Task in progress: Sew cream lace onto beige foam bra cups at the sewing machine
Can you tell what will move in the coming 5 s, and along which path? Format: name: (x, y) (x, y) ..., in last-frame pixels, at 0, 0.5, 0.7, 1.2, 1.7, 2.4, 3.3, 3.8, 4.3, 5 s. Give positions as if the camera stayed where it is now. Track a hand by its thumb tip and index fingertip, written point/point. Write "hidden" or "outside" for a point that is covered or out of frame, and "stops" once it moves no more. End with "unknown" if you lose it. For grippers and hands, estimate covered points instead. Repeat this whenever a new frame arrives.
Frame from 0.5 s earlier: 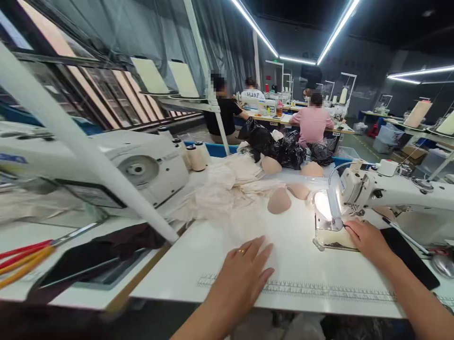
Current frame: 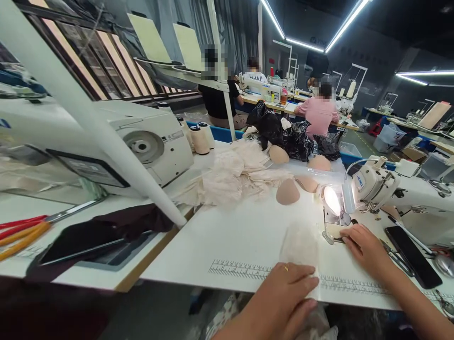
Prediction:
cream lace piece: (301, 250) (305, 267) (310, 264) (318, 276) (314, 259) (314, 248) hidden hidden (331, 220) (339, 226)
beige foam bra cup: (287, 192) (287, 192) (287, 192) (287, 192) (292, 193) (302, 198) hidden hidden (332, 219) (336, 225)
left hand: (306, 292)/(314, 278) (299, 241)/(294, 244) (312, 239)/(301, 236) (328, 248)/(306, 251) (288, 201)/(290, 194) (293, 192)/(291, 192) unknown
right hand: (344, 238)/(339, 238) (319, 243)/(316, 239) (325, 240)/(326, 245) (335, 245)/(337, 253) (325, 228)/(324, 224) (335, 222)/(328, 223) unknown

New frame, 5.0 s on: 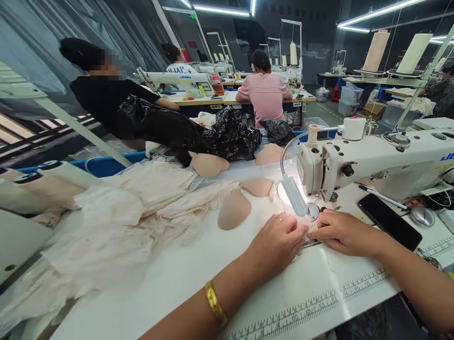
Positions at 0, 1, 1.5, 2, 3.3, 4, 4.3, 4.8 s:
cream lace piece: (306, 230) (304, 230) (303, 232) (302, 227) (298, 280) (308, 282) (310, 278) (310, 275)
beige foam bra cup: (305, 228) (304, 224) (300, 224) (296, 217) (295, 322) (308, 318) (311, 310) (310, 306)
left hand: (301, 236)/(305, 235) (303, 230)/(310, 228) (301, 223)/(308, 223) unknown
right hand: (321, 236)/(313, 244) (319, 229)/(313, 232) (318, 224)/(307, 221) (319, 223)/(310, 224) (328, 297)/(327, 264) (329, 280)/(330, 238) stops

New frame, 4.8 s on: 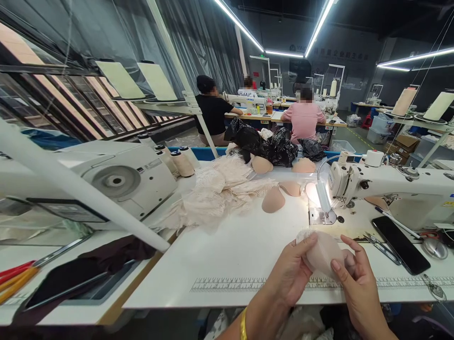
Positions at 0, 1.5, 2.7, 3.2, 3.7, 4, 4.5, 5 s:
cream lace piece: (323, 252) (327, 242) (326, 235) (326, 230) (329, 222) (329, 222) (324, 228) (327, 230)
beige foam bra cup: (325, 252) (323, 227) (322, 226) (323, 224) (326, 220) (326, 219) (323, 225) (327, 229)
left hand: (317, 233)/(320, 238) (312, 239)/(314, 247) (306, 226)/(310, 233) (318, 225)/(312, 230) (320, 222)/(320, 230) (317, 227)/(314, 230) (318, 244)/(321, 232) unknown
right hand: (335, 259)/(341, 238) (339, 226)/(329, 227) (333, 236)/(326, 242) unknown

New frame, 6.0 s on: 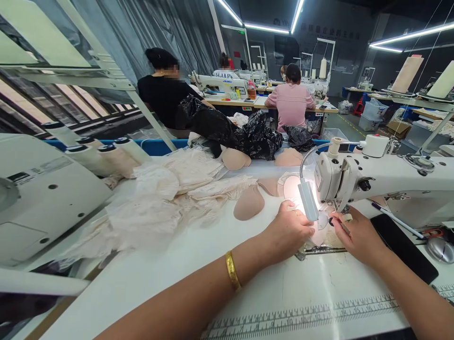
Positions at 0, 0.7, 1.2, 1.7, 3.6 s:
cream lace piece: (318, 234) (319, 235) (316, 230) (312, 219) (310, 232)
beige foam bra cup: (318, 234) (319, 235) (315, 228) (311, 217) (308, 230)
left hand: (296, 231)/(302, 239) (296, 233)/(300, 242) (305, 243)/(312, 247) (305, 222)/(306, 231) unknown
right hand: (336, 219)/(328, 219) (335, 219)/(329, 215) (330, 238)/(326, 248) (327, 232)/(316, 230) (321, 239)/(312, 236)

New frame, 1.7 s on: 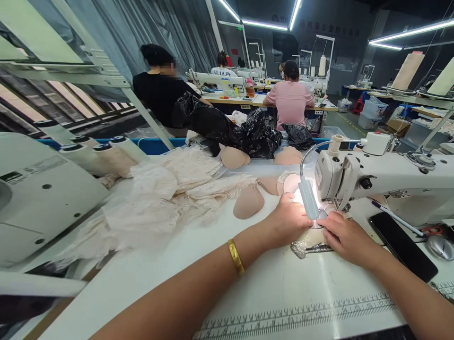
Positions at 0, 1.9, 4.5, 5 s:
cream lace piece: (312, 217) (310, 230) hidden hidden
beige foam bra cup: (311, 215) (308, 228) hidden hidden

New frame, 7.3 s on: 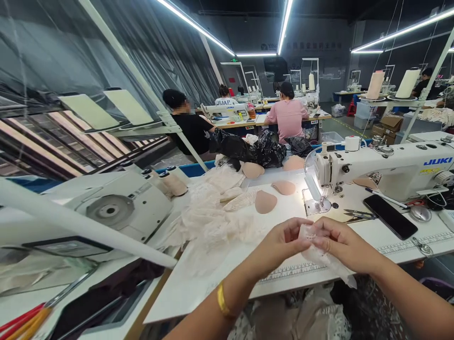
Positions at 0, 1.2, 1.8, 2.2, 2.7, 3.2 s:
cream lace piece: (321, 251) (305, 247) (306, 262) (300, 210) (312, 220) (315, 219)
beige foam bra cup: (265, 201) (301, 222) (307, 242) (299, 208) (312, 220) (314, 218)
left hand: (305, 234)/(302, 225) (289, 212)/(285, 214) (310, 254)/(309, 240) (288, 212)/(284, 218) (306, 221)/(302, 228) (310, 219)/(307, 226)
right hand: (315, 235)/(316, 241) (321, 211)/(314, 223) (313, 236)/(316, 237) (318, 211)/(311, 215) (325, 217)/(316, 223) (328, 221)/(319, 227)

